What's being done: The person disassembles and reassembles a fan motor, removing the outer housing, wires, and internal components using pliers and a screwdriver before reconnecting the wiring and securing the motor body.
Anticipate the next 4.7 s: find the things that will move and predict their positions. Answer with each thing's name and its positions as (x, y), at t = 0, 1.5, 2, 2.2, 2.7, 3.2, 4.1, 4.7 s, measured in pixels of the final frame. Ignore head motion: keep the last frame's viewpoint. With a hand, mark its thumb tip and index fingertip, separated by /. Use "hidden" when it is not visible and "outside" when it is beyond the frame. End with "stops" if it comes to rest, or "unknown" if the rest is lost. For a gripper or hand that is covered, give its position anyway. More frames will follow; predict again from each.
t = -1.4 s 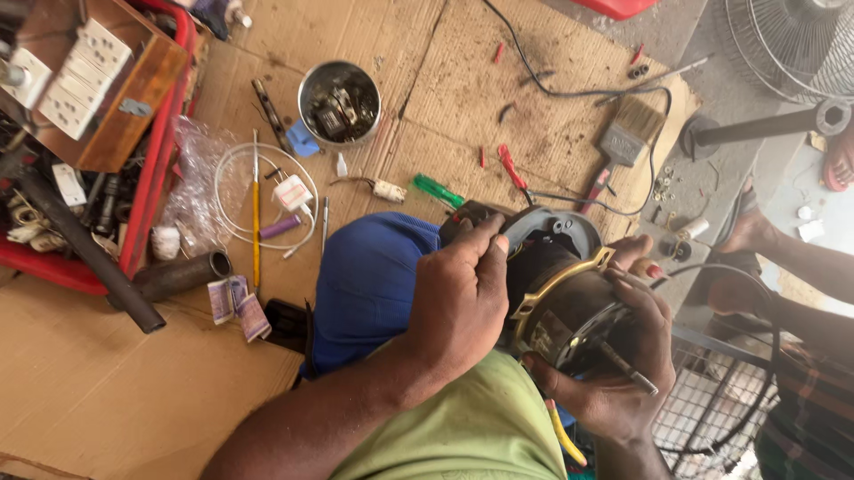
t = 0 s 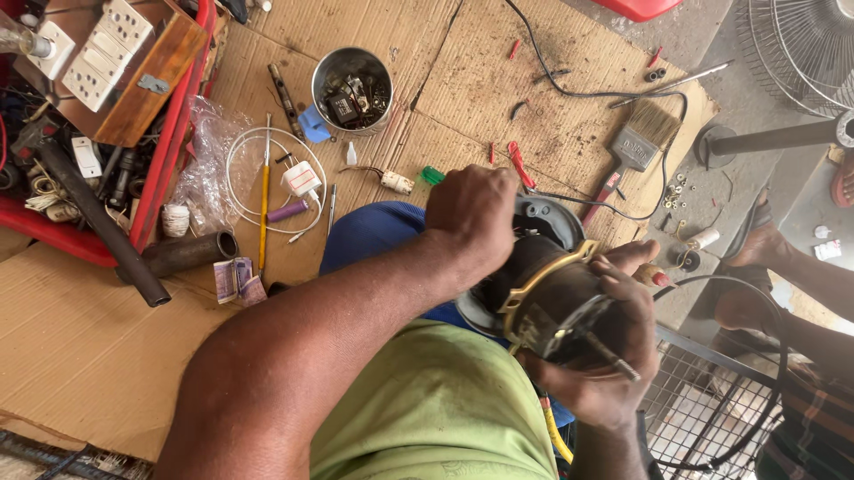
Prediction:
black fan motor with brass bracket: (560, 309) (520, 334) (515, 330) (506, 331) (498, 317) (512, 287) (476, 262) (475, 265)
dark grey plastic motor housing: (531, 233) (471, 240) (470, 240) (463, 241) (475, 235) (484, 225) (473, 212) (467, 218)
left hand: (487, 202)/(488, 208) (523, 278)/(479, 252) (543, 279)/(495, 257) (538, 266)/(475, 253) (544, 253)/(505, 266) (466, 225)/(473, 224) (440, 213)/(446, 206) (450, 229)/(447, 216)
right hand: (528, 366)/(602, 278) (488, 373)/(547, 302) (490, 374)/(547, 303) (483, 367)/(534, 294) (483, 356)/(522, 277) (492, 337)/(539, 253) (475, 309)/(477, 216) (474, 310)/(468, 220)

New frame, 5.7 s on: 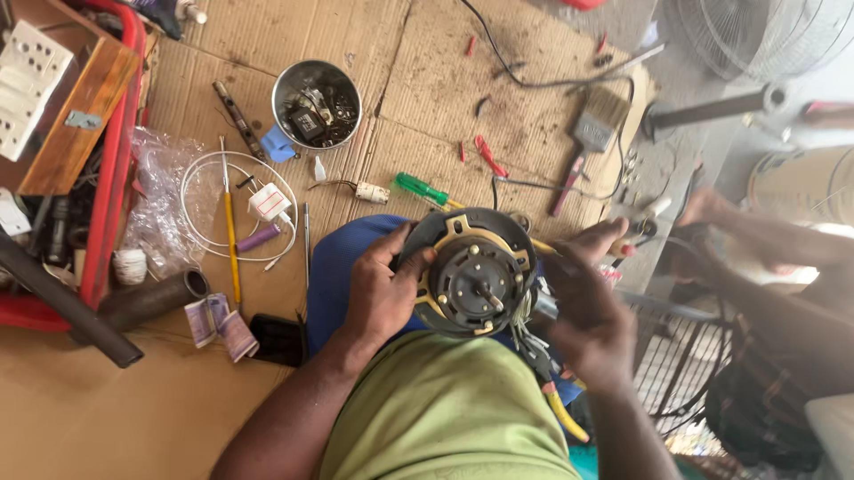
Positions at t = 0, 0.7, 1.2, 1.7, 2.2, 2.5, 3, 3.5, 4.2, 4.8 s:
black fan motor with brass bracket: (472, 283) (478, 279) (478, 286) (474, 273) (478, 269) (477, 266) (484, 279) (478, 309) (472, 303) (476, 291)
dark grey plastic motor housing: (454, 229) (461, 227) (462, 232) (451, 228) (448, 227) (448, 223) (450, 230) (462, 253) (447, 251) (473, 234)
left hand: (433, 250)/(425, 224) (436, 292)/(435, 239) (435, 297)/(431, 249) (435, 297)/(438, 246) (437, 302)/(438, 243) (435, 298)/(436, 238) (425, 291)/(420, 261) (429, 322)/(410, 309) (430, 319)/(415, 301) (448, 242)/(456, 217)
right hand: (534, 326)/(561, 251) (532, 277)/(538, 246) (537, 277)/(542, 246) (437, 317)/(497, 220) (444, 299)/(494, 222) (444, 300)/(492, 221) (481, 338)/(523, 244) (533, 284)/(529, 261) (526, 276)/(523, 256) (527, 304)/(546, 240)

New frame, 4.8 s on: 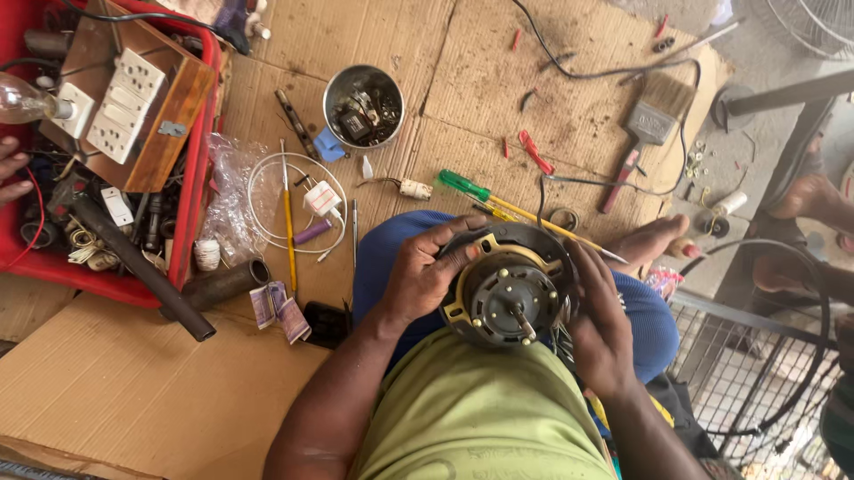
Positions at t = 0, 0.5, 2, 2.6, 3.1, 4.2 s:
dark grey plastic motor housing: (500, 240) (494, 241) (514, 247) (521, 246) (518, 239) (514, 251)
right hand: (558, 308)/(575, 243) (469, 329)/(502, 258) (572, 301)/(577, 271) (568, 288)/(575, 272) (579, 310)/(579, 259) (555, 279)/(543, 270)

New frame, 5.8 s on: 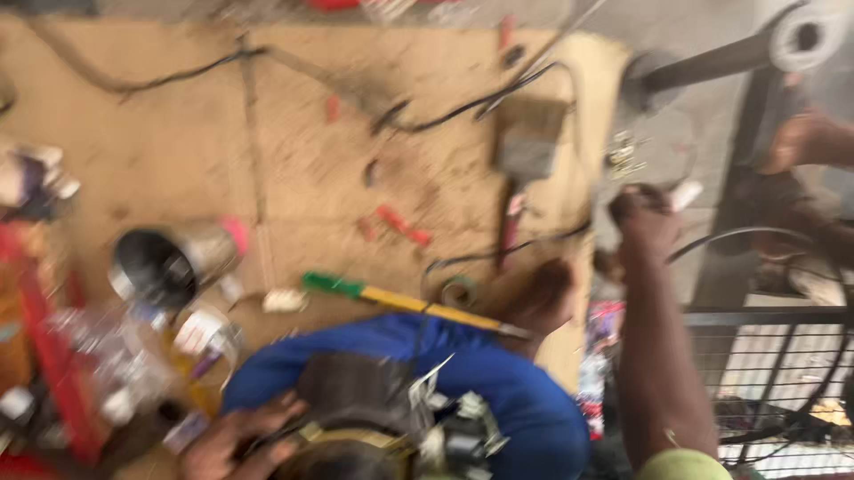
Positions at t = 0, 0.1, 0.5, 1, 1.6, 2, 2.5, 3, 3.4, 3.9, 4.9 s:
black fan motor with brass bracket: (350, 460) (371, 462) outside outside outside outside outside outside outside outside outside
dark grey plastic motor housing: (354, 393) (363, 375) (298, 464) (313, 472) (295, 479) outside outside outside outside outside outside
small metal screw: hidden hidden (345, 399) (324, 424) (311, 462) (315, 466) outside outside hidden hidden hidden
left hand: (276, 442)/(276, 412) (307, 433)/(301, 409) outside/(283, 478) outside outside outside/(286, 472) outside outside outside outside outside
right hand: (625, 188)/(632, 187) (628, 187)/(627, 184) (354, 389)/(345, 367) (323, 432)/(324, 417) (302, 474)/(312, 441) (316, 470)/(313, 432) outside outside outside outside outside

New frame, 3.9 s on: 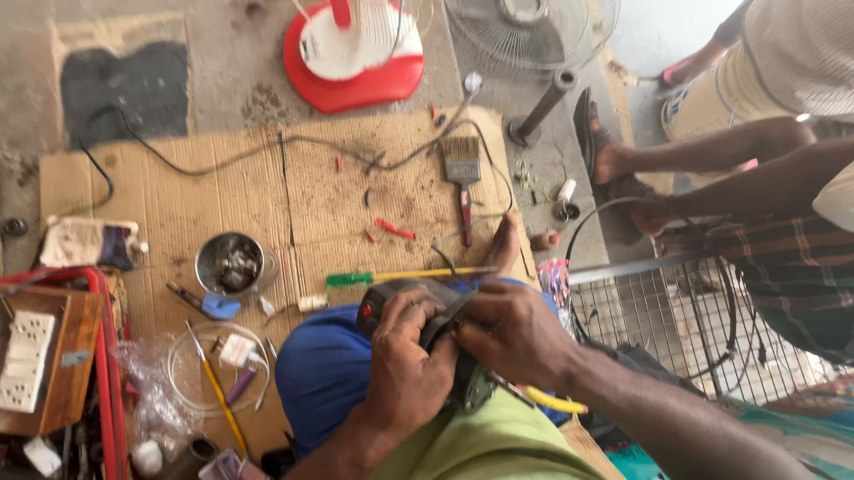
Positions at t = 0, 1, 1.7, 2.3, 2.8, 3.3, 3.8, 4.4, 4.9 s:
black fan motor with brass bracket: (472, 376) (461, 364) (430, 355) (428, 338) (428, 337) (450, 290) (440, 306) (442, 330) (443, 330)
dark grey plastic motor housing: (404, 309) (405, 298) (415, 307) (406, 322) (411, 319) (419, 261) (399, 269) (387, 306) (386, 306)
small metal nut: hidden hidden hidden hidden hidden hidden (441, 238) (397, 285) (398, 288)
left hand: (450, 330)/(440, 307) (433, 315)/(422, 295) (379, 333)/(378, 312) (372, 326)/(373, 314) (379, 318)/(379, 308) (404, 272)/(392, 266) (400, 282)/(396, 275) (398, 300)/(392, 286) (399, 303)/(393, 287)
right hand: (464, 335)/(467, 328) (443, 314)/(453, 308) (572, 197)/(571, 193) (535, 180)/(541, 177) (547, 177)/(547, 178) (540, 181)/(540, 177) (459, 225)/(452, 225) (423, 283)/(407, 275) (418, 284)/(401, 276)

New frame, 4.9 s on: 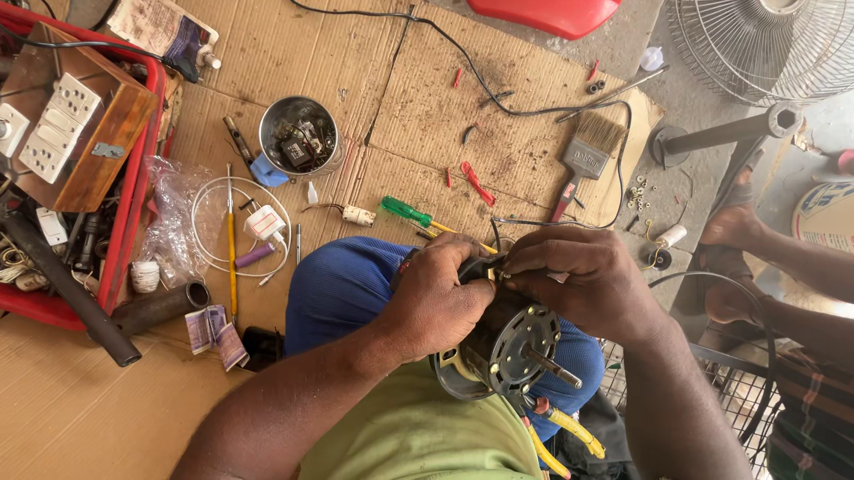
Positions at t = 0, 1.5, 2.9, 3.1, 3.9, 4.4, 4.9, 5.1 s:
black fan motor with brass bracket: (510, 340) (527, 377) (532, 365) (528, 365) (522, 352) (463, 346) (449, 359) (460, 353)
dark grey plastic motor housing: (470, 276) (477, 290) (491, 292) (486, 292) (509, 292) (460, 294) (425, 317) (446, 314)
small metal nut: (498, 275) hidden (536, 309) (529, 304) hidden hidden hidden hidden
left hand: (486, 285)/(487, 262) (511, 310)/(522, 284) (505, 312)/(513, 286) (503, 312)/(513, 289) (492, 307)/(500, 279) (423, 312)/(429, 279) (395, 319)/(395, 291) (417, 311)/(414, 284)
right hand: (519, 284)/(511, 267) (528, 304)/(538, 299) (557, 322)/(552, 306) (547, 315)/(541, 297) (675, 298)/(666, 277) (678, 249)/(680, 245) (674, 229)/(677, 227) (685, 222)/(687, 221)

